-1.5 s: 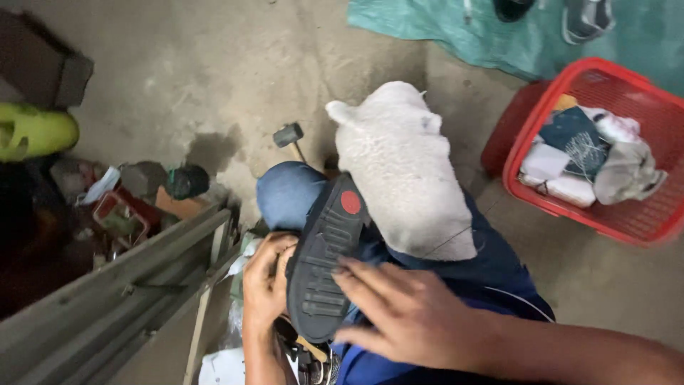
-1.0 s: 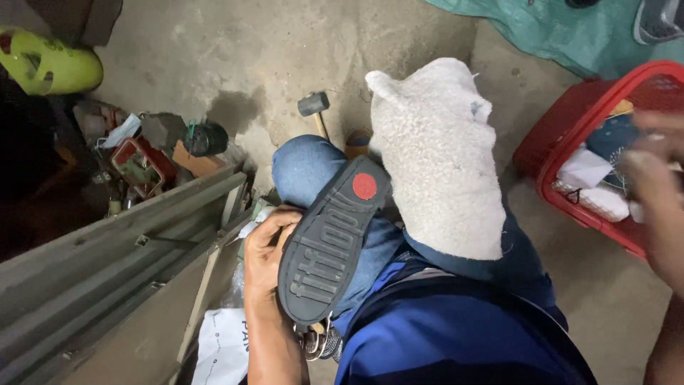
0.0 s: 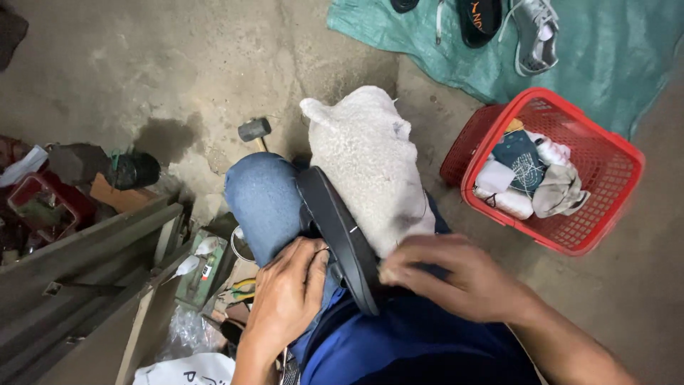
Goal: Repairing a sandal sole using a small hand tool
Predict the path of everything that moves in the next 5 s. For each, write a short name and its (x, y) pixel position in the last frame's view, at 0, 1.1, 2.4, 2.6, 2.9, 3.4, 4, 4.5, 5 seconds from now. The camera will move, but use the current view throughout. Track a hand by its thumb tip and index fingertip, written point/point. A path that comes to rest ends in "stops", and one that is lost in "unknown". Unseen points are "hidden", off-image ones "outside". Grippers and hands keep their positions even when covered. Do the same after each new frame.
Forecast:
stitching awl: (324, 250) (301, 274) hidden hidden (322, 263) (348, 242) (317, 294) (321, 302) (335, 276)
black thread: hidden (408, 199) (407, 219) (407, 219) (407, 219) (407, 219) (415, 220) (416, 238) (419, 260)
left hand: (325, 256)/(325, 252) (324, 294)/(283, 295) (319, 276)/(321, 282) (324, 297)/(317, 318) (319, 263)/(312, 277) (336, 242)/(336, 235) (336, 293)/(336, 303) (342, 300)/(342, 312) (353, 272)/(354, 279)
right hand: (396, 271)/(381, 272) (386, 236)/(364, 226) (357, 304)/(365, 236) (357, 305)/(364, 236) (366, 290)/(368, 231) (379, 277)/(368, 241) (456, 220)/(480, 246) (439, 235)/(421, 217) (424, 287)/(451, 291)

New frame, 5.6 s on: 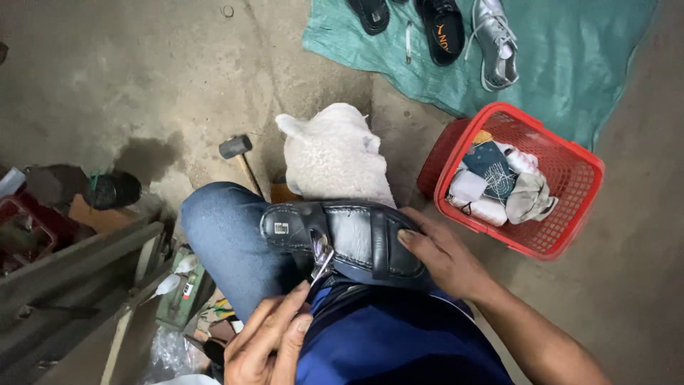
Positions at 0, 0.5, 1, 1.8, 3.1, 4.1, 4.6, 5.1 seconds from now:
black sandal: (344, 240) (349, 239) (347, 238) (323, 254) (275, 275) (296, 263) (265, 275) (314, 249)
stitching awl: (318, 275) hidden hidden (317, 255) hidden hidden hidden (305, 264)
black thread: hidden hidden hidden hidden (371, 248) (385, 242) (392, 239) (346, 227)
left hand: (306, 317)/(307, 285) (343, 275)/(348, 246) (341, 269)/(348, 239) (293, 270)/(316, 254) (240, 264)/(246, 264) (258, 275)/(264, 271) (223, 282)/(231, 277) (296, 273)/(300, 265)
right hand: (402, 233)/(390, 228) (397, 235)/(388, 239) (396, 237)/(383, 234) (346, 310)/(354, 255) (416, 222)/(420, 211) (344, 256)/(326, 250) (321, 272)/(314, 239) (373, 225)/(362, 206)

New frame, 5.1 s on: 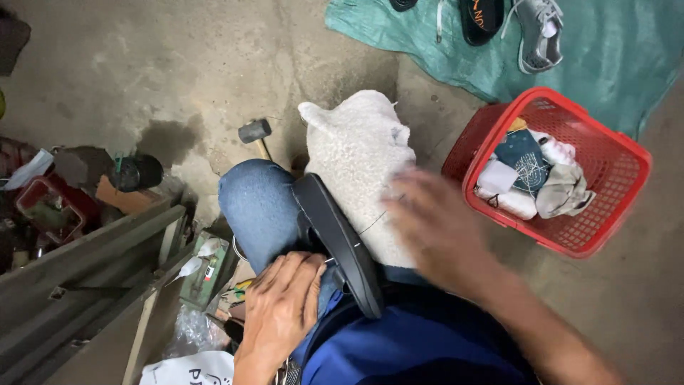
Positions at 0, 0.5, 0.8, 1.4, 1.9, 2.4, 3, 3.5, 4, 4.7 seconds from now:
black sandal: (338, 244) (338, 242) (336, 243) (336, 241) (331, 233) (331, 237) (332, 238) (326, 234) (331, 240) (331, 240)
stitching awl: (329, 260) (328, 260) (326, 262) (322, 266) (326, 256) (325, 264) (299, 270) (263, 298) (274, 292) (291, 290)
left hand: (320, 269)/(323, 260) (319, 276)/(327, 264) (336, 277)/(328, 274) (346, 280)/(308, 280) (343, 278)/(328, 260) (347, 278)/(313, 272) (337, 283)/(281, 282) (290, 308)/(252, 320) (290, 302)/(268, 317) (307, 272)/(292, 296)
right hand: (401, 221)/(391, 201) (399, 274)/(379, 273) (367, 260)/(356, 242) (401, 261)/(372, 256) (369, 282)/(333, 248) (380, 292)/(321, 253) (373, 293)/(329, 254) (370, 279)/(337, 232) (378, 263)/(359, 244) (411, 250)/(434, 283)

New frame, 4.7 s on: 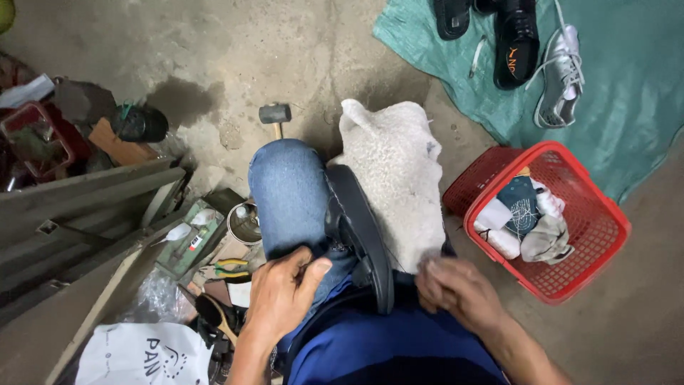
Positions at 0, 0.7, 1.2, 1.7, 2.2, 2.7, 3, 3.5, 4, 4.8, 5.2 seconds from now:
black sandal: (359, 235) (361, 234) (371, 237) (374, 239) (372, 236) (369, 240) stops
stitching awl: (305, 275) (322, 276) (326, 281) (352, 279) (380, 277) (340, 276) (341, 277) (348, 277) (347, 271) (203, 268) (242, 248)
black thread: hidden hidden hidden hidden hidden (425, 248) (427, 259) (431, 282) (438, 299) (439, 257) (440, 241)
left hand: (325, 260)/(301, 281) (334, 277)/(321, 287) (355, 272)/(358, 268) (364, 292)/(356, 298) (366, 255)/(369, 239) (362, 268)/(364, 270) (365, 267)/(367, 272) (372, 266)/(373, 274) (374, 258)/(374, 264) (219, 259)/(218, 248) (249, 245)/(245, 241)
right hand: (433, 260)/(447, 294) (375, 295)/(393, 243) (386, 295)/(394, 245) (387, 296)/(394, 240) (390, 303)/(403, 258) (499, 273)/(492, 276) (436, 264)/(411, 250) (431, 297)/(420, 279) (439, 314)/(423, 293) (528, 228)/(510, 231) (494, 234)/(498, 238)

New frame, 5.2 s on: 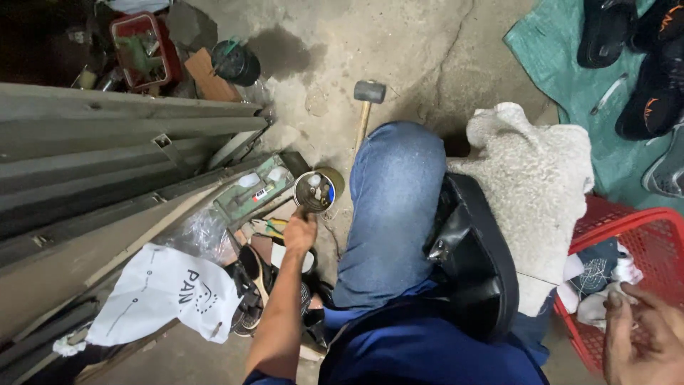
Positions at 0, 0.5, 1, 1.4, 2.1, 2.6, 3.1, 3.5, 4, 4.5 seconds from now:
black sandal: (476, 255) (476, 255) (466, 254) (476, 256) (612, 188) (593, 179) (585, 183) (585, 183) (583, 183) (557, 176)
lighter with red button: hidden hidden hidden hidden (281, 235) (438, 218) (504, 207) (528, 200) (543, 200) (487, 171)
left hand: (312, 213)/(307, 207) (269, 206)/(275, 207) (260, 191)/(267, 198) (254, 189)/(267, 195) (283, 235)/(276, 222) (436, 196)/(456, 220) (511, 182)/(515, 208) (528, 181)/(516, 213) (539, 184)/(524, 215) (514, 185)/(512, 114)
right hand: (617, 295)/(618, 301) (552, 297)/(571, 276) (524, 299)/(508, 278) (545, 286)/(528, 279) (651, 256)/(625, 243) (600, 239)/(584, 222) (603, 245)/(572, 230) (604, 242)/(573, 233) (597, 244)/(574, 233) (602, 253)/(599, 247)

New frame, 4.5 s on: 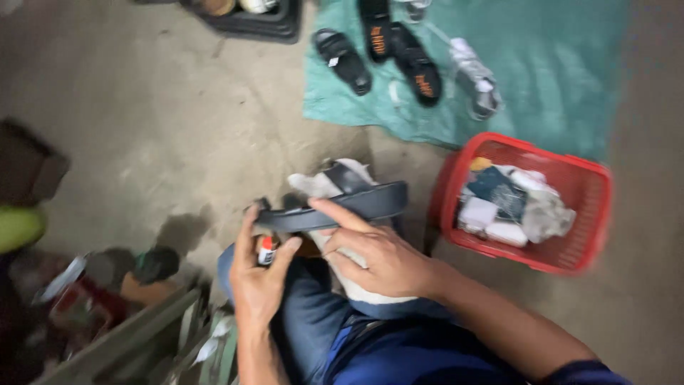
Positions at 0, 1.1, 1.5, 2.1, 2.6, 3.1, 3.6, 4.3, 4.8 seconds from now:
black sandal: (333, 205) (323, 243) (323, 253) (311, 278) (312, 303) (294, 317) (277, 305) (280, 281) (279, 276)
lighter with red button: (266, 250) (247, 255) (247, 255) (216, 321) outside outside (188, 345) (193, 337) (195, 336)
left hand: (293, 242)/(252, 209) (262, 248)/(255, 252) (269, 248)/(256, 251) (242, 302)/(231, 306) (223, 364)/(203, 321) (211, 353)/(192, 347) (208, 323)/(205, 306) (203, 325)/(231, 300) (202, 327)/(228, 298)
right hand: (336, 256)/(329, 255) (619, 180)/(619, 187) outside (382, 256)/(363, 244) (388, 245)/(364, 243) (359, 312)/(336, 265) (333, 343)/(305, 246) (332, 266)/(328, 247) (347, 247)/(327, 220)

